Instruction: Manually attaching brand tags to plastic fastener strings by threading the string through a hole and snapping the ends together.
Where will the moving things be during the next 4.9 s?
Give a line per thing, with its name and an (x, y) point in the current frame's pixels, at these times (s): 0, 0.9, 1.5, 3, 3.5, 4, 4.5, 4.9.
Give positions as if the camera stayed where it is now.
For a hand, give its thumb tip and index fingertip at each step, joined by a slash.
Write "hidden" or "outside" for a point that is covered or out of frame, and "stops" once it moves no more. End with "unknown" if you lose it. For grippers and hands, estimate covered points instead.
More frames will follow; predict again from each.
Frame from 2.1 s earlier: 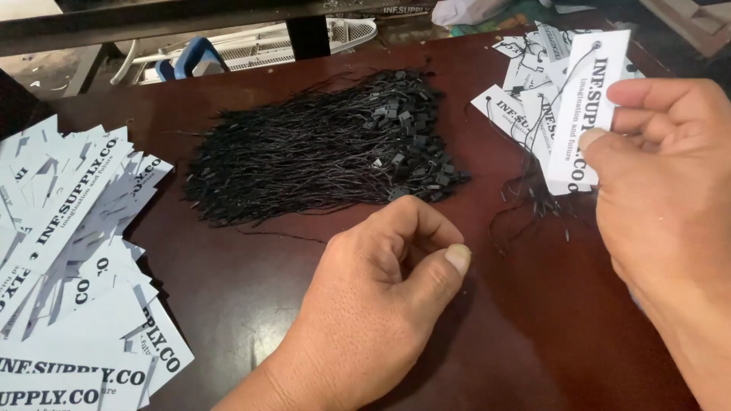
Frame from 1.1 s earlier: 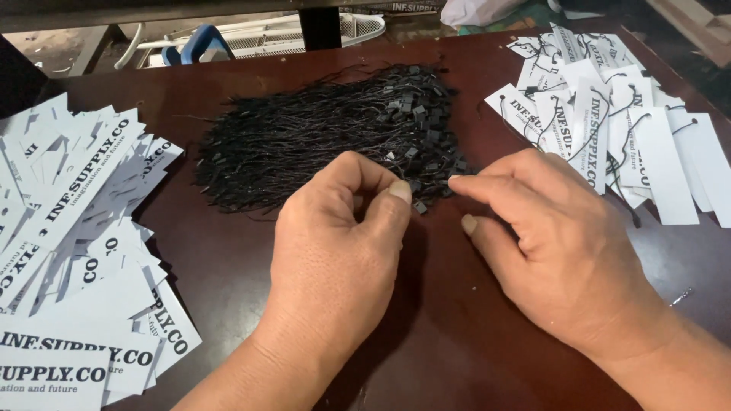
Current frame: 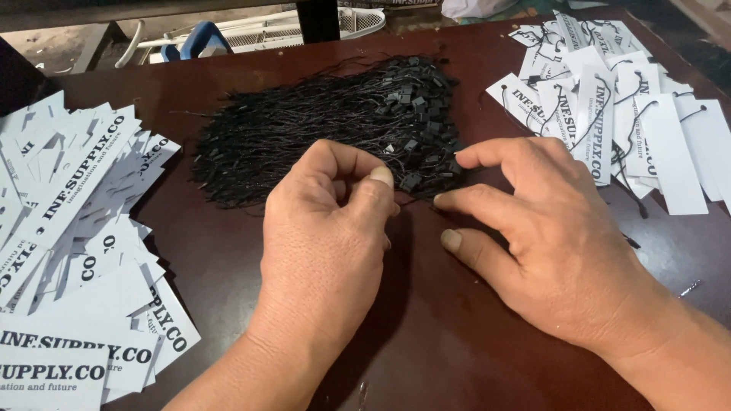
black plastic fastener string: (424, 200) (428, 205) (444, 214) (463, 218) (463, 208) (499, 187) (507, 179) (508, 180)
left hand: (376, 183)/(388, 186) (384, 189)/(395, 196) (404, 198)/(412, 199) (448, 227)/(442, 232) (444, 207)/(432, 213) (391, 172)/(399, 178) (309, 115)/(317, 136) (313, 112)/(293, 177)
right hand: (446, 232)/(442, 203) (457, 223)/(451, 214) (475, 209)/(483, 220) (475, 218)/(477, 221) (480, 210)/(476, 214) (518, 190)/(515, 213) (522, 185)/(520, 203) (523, 186)/(521, 203)

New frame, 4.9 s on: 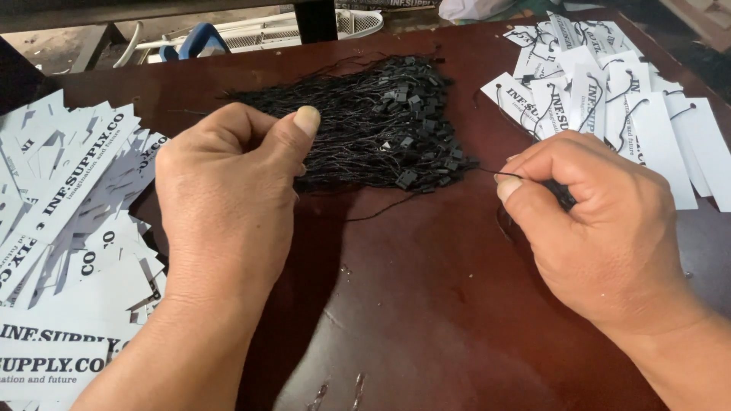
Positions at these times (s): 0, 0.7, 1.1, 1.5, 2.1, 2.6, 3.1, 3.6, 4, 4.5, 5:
black plastic fastener string: (500, 174) (475, 220) (488, 224) (485, 219) (452, 236) (451, 238) (454, 237) (461, 231) (464, 223) (514, 258) (503, 229)
white INF.SUPPLY.CO paper tag: (82, 174) (82, 174) (82, 174) (82, 174) (95, 114) (103, 75) (271, 139) (401, 194) (450, 255) (451, 182) (457, 167)
left hand: (309, 107)/(289, 170) (477, 222)/(459, 240) (486, 213)/(417, 274) (479, 209)/(428, 271) (173, 143)/(156, 186) (169, 114)/(158, 99) (274, 162)/(270, 103) (413, 215)/(412, 177) (444, 241)/(454, 211) (456, 170)/(424, 167) (446, 149)/(461, 126)
right hand: (514, 180)/(513, 196) (478, 210)/(466, 196) (448, 225)/(473, 235) (458, 224)/(470, 232) (471, 211)/(476, 221) (471, 210)/(476, 220) (476, 206)/(481, 216) (474, 208)/(479, 216) (466, 225)/(475, 235) (504, 175)/(515, 189) (510, 165)/(519, 179)

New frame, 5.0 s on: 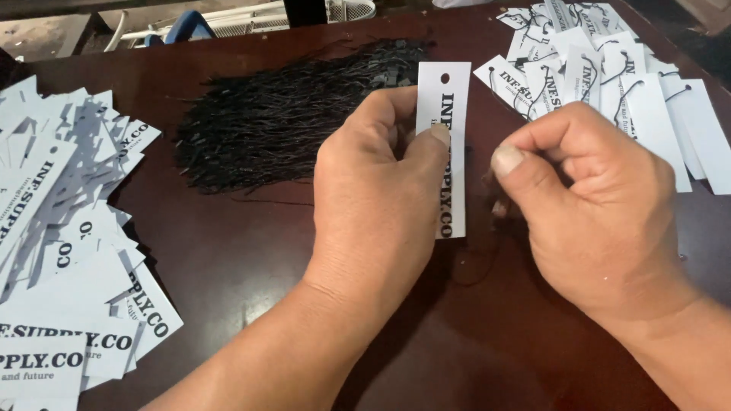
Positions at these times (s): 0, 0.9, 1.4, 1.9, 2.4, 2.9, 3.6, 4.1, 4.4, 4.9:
black plastic fastener string: (495, 217) (503, 202) (504, 214) (514, 219) (511, 224) (495, 223) (504, 229) (472, 167) (517, 110) (555, 104)
white INF.SUPPLY.CO paper tag: (444, 150) (478, 202) (468, 206) (475, 218) (477, 224) (461, 236) (470, 251) (472, 245) (518, 183) (547, 143)
left hand: (434, 134)/(451, 110) (460, 191)/(503, 153) (483, 185)/(507, 158) (487, 197)/(510, 168) (476, 167)/(503, 174) (480, 163)/(480, 190) (477, 166)/(472, 188) (454, 155)/(446, 181) (433, 110)/(434, 140) (445, 132)/(430, 157)
right hand: (502, 150)/(510, 165) (513, 150)/(514, 166) (510, 153)/(506, 170) (515, 158)/(511, 179) (507, 157)/(502, 176) (482, 164)/(491, 189) (488, 172)/(486, 184) (477, 208)/(482, 195) (544, 157)/(540, 140) (556, 136)/(586, 105)

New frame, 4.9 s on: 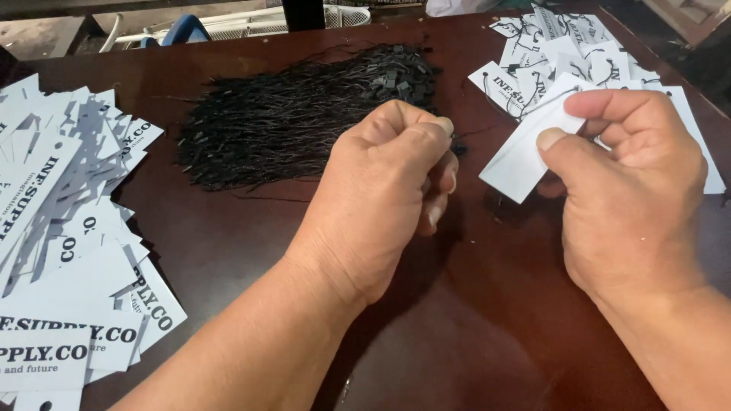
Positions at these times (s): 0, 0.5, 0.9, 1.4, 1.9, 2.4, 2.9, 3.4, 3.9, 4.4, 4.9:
black plastic fastener string: (546, 104) (576, 126) (583, 120) (594, 122) (600, 119) (605, 119) stops
white INF.SUPPLY.CO paper tag: (539, 137) (565, 114) (588, 107) (617, 110) (618, 114) stops
left hand: (444, 128)/(430, 151) (502, 225)/(488, 237) (485, 218)/(478, 232) (526, 255)/(506, 264) (522, 237)/(511, 246) (396, 115)/(400, 105) (350, 111)/(357, 100) (353, 116)/(360, 103) (355, 117)/(362, 105) (360, 119)/(370, 109) (365, 118)/(374, 110)
right hand: (547, 134)/(575, 106) (554, 132)/(587, 94) (583, 124)/(604, 93) (623, 124)/(635, 105) (638, 136)/(625, 112) (643, 123)/(637, 97) (472, 169)/(457, 154) (456, 179)/(441, 147) (456, 181)/(441, 142) (456, 179)/(446, 166) (455, 180)/(441, 161)

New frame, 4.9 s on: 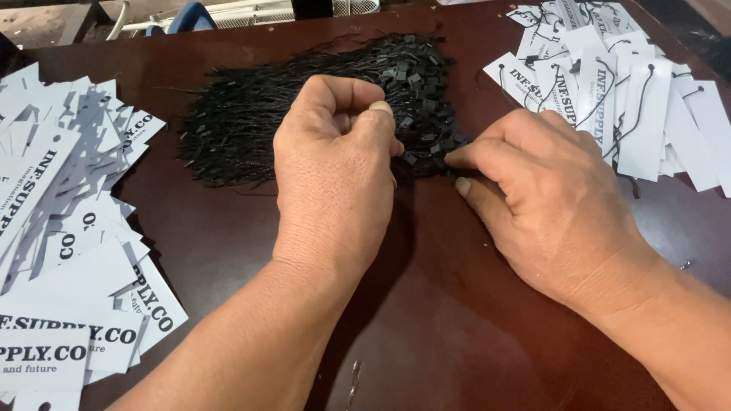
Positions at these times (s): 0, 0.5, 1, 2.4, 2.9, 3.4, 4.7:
left hand: (376, 113)/(386, 105) (378, 114)/(388, 107) (376, 113)/(387, 107) (320, 166)/(296, 182) (57, 118)/(63, 110) outside (183, 93)/(219, 111)
right hand: (468, 179)/(455, 159) (466, 181)/(448, 153) (469, 179)/(449, 151) (480, 172)/(454, 146) (484, 166)/(458, 144) (473, 169)/(453, 146) (476, 176)/(456, 156)

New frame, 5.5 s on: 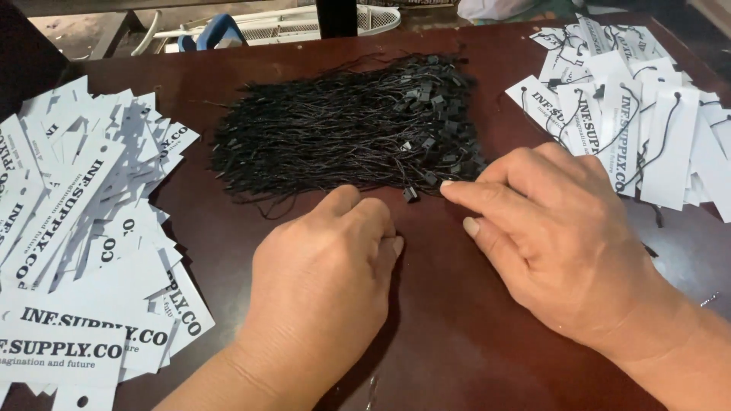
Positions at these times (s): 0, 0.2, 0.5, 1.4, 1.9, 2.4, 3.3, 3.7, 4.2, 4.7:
black plastic fastener string: (343, 237) (343, 237) (343, 237) (421, 224) (524, 170) (537, 171) (437, 216) (448, 197) (451, 225) (455, 227)
white INF.SUPPLY.CO paper tag: (71, 200) (71, 200) (71, 200) (71, 200) (71, 200) (71, 200) (71, 200) (71, 200) (84, 181) (90, 186)
left hand: (389, 240)/(370, 256) (387, 233)/(374, 240) (299, 187)/(288, 179) (407, 226)/(407, 188) (360, 182)/(357, 196) (368, 185)/(380, 182) (428, 196)/(429, 123) (384, 166)/(389, 134) (111, 170)/(61, 171) (129, 190)/(69, 182)
right hand: (482, 207)/(451, 188) (492, 202)/(452, 191) (454, 224)/(430, 204) (426, 212)/(455, 225) (563, 169)/(564, 189) (570, 175)/(558, 190) (420, 227)/(430, 237) (453, 197)/(458, 215) (456, 198)/(457, 210) (459, 198)/(459, 213)

